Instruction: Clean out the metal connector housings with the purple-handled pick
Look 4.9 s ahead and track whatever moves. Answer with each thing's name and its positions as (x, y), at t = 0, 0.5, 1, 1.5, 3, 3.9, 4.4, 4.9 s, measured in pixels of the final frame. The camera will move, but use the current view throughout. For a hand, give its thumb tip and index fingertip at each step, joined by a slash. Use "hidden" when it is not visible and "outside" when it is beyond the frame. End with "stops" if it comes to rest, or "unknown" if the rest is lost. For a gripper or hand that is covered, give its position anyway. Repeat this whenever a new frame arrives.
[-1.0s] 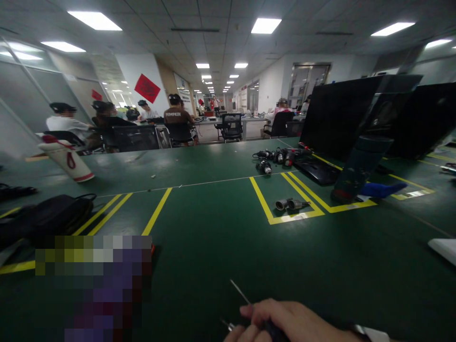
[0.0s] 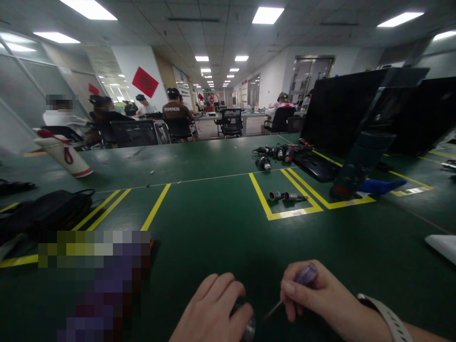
purple-handled pick: (294, 288) (294, 315) (298, 314) (307, 307) (293, 299) (269, 317) hidden hidden
metal connector housing: (249, 330) (243, 298) (245, 299) (239, 292) (244, 292) (239, 288) (239, 294) (237, 289)
left hand: (240, 312)/(249, 313) (230, 308)/(253, 291) (241, 314)/(251, 290) (243, 312)/(246, 279) (250, 305)/(248, 279) (244, 297)/(245, 271) (240, 298)/(245, 278) (240, 296)/(244, 277)
right hand: (279, 285)/(282, 302) (274, 333)/(275, 341) (275, 322)/(277, 337) (285, 303)/(292, 329) (272, 293)/(281, 317) outside/(265, 341) unknown

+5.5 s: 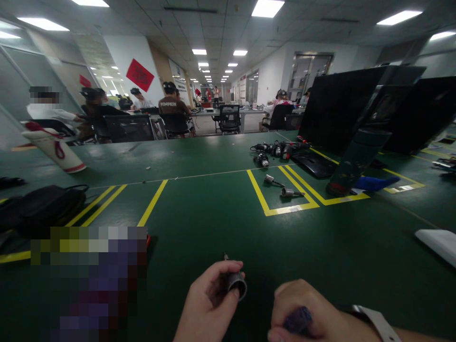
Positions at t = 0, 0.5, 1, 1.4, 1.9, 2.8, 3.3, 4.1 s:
purple-handled pick: (296, 321) (306, 304) (264, 302) (261, 306) (307, 297) (290, 317) (258, 314) hidden
metal connector housing: (237, 285) (237, 280) (239, 286) (238, 288) (238, 285) (241, 283) (238, 290) (241, 296)
left hand: (239, 290)/(243, 269) (238, 290)/(242, 267) (239, 283)/(243, 270) (236, 284)/(244, 273) (238, 285)/(245, 272) (242, 291)/(244, 266) (235, 289)/(246, 278) (233, 292)/(252, 281)
right hand: (274, 336)/outside (290, 312)/(283, 325) (273, 336)/(261, 324) (267, 341)/(261, 334) (281, 314)/(295, 328) (280, 332)/(264, 324) outside unknown

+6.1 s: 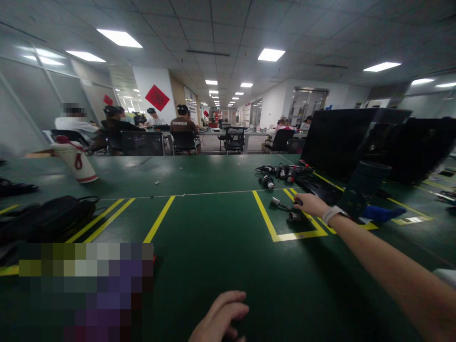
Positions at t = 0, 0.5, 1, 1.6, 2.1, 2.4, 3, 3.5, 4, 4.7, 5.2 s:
purple-handled pick: hidden hidden hidden (230, 222) (252, 234) (263, 258) (249, 260) (262, 266) (263, 263) (264, 270) (251, 263)
metal connector housing: (277, 203) (266, 202) (254, 200) (223, 229) (229, 257) (223, 256) (225, 263) stops

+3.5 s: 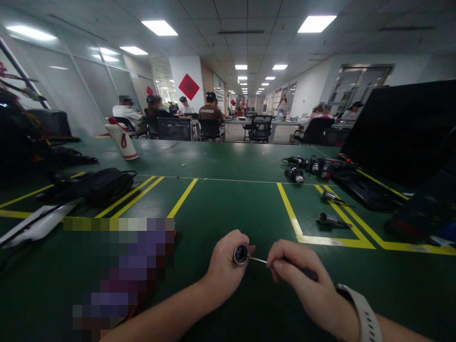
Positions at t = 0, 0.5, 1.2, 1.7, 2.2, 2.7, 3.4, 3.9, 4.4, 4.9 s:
purple-handled pick: (285, 268) (287, 265) (287, 273) (271, 260) (270, 260) (272, 262) (285, 270) (273, 260) (274, 261) (283, 266)
right hand: (277, 264)/(273, 279) (278, 261)/(274, 275) (278, 265)/(276, 282) (279, 258)/(274, 269) (278, 258)/(275, 267) (278, 260)/(274, 270) (279, 267)/(276, 283) (280, 259)/(276, 268) (282, 259)/(277, 266) (282, 264)/(279, 278)

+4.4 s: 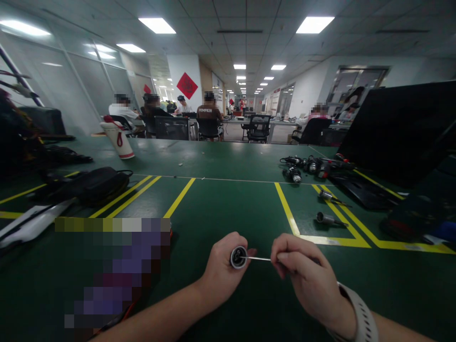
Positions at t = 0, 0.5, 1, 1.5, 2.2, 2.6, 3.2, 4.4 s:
purple-handled pick: (271, 260) (279, 265) (275, 262) (276, 262) (276, 261) (276, 262) (268, 257) (271, 256)
right hand: (278, 259)/(273, 265) (279, 264)/(276, 277) (274, 259)/(269, 270) (275, 261)/(271, 273) (275, 259)/(272, 269) (274, 260)/(271, 270) (273, 256)/(269, 267) (273, 252)/(269, 259)

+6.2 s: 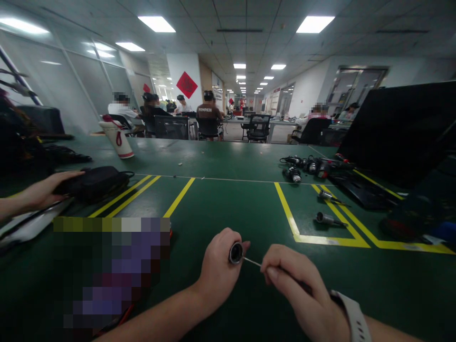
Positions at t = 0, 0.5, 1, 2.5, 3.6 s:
purple-handled pick: (274, 273) (270, 256) (271, 257) (281, 266) (279, 264)
right hand: (272, 271)/(265, 285) (271, 253)/(266, 259) (277, 254)/(273, 263) (277, 262)/(273, 279) (277, 260)/(273, 277)

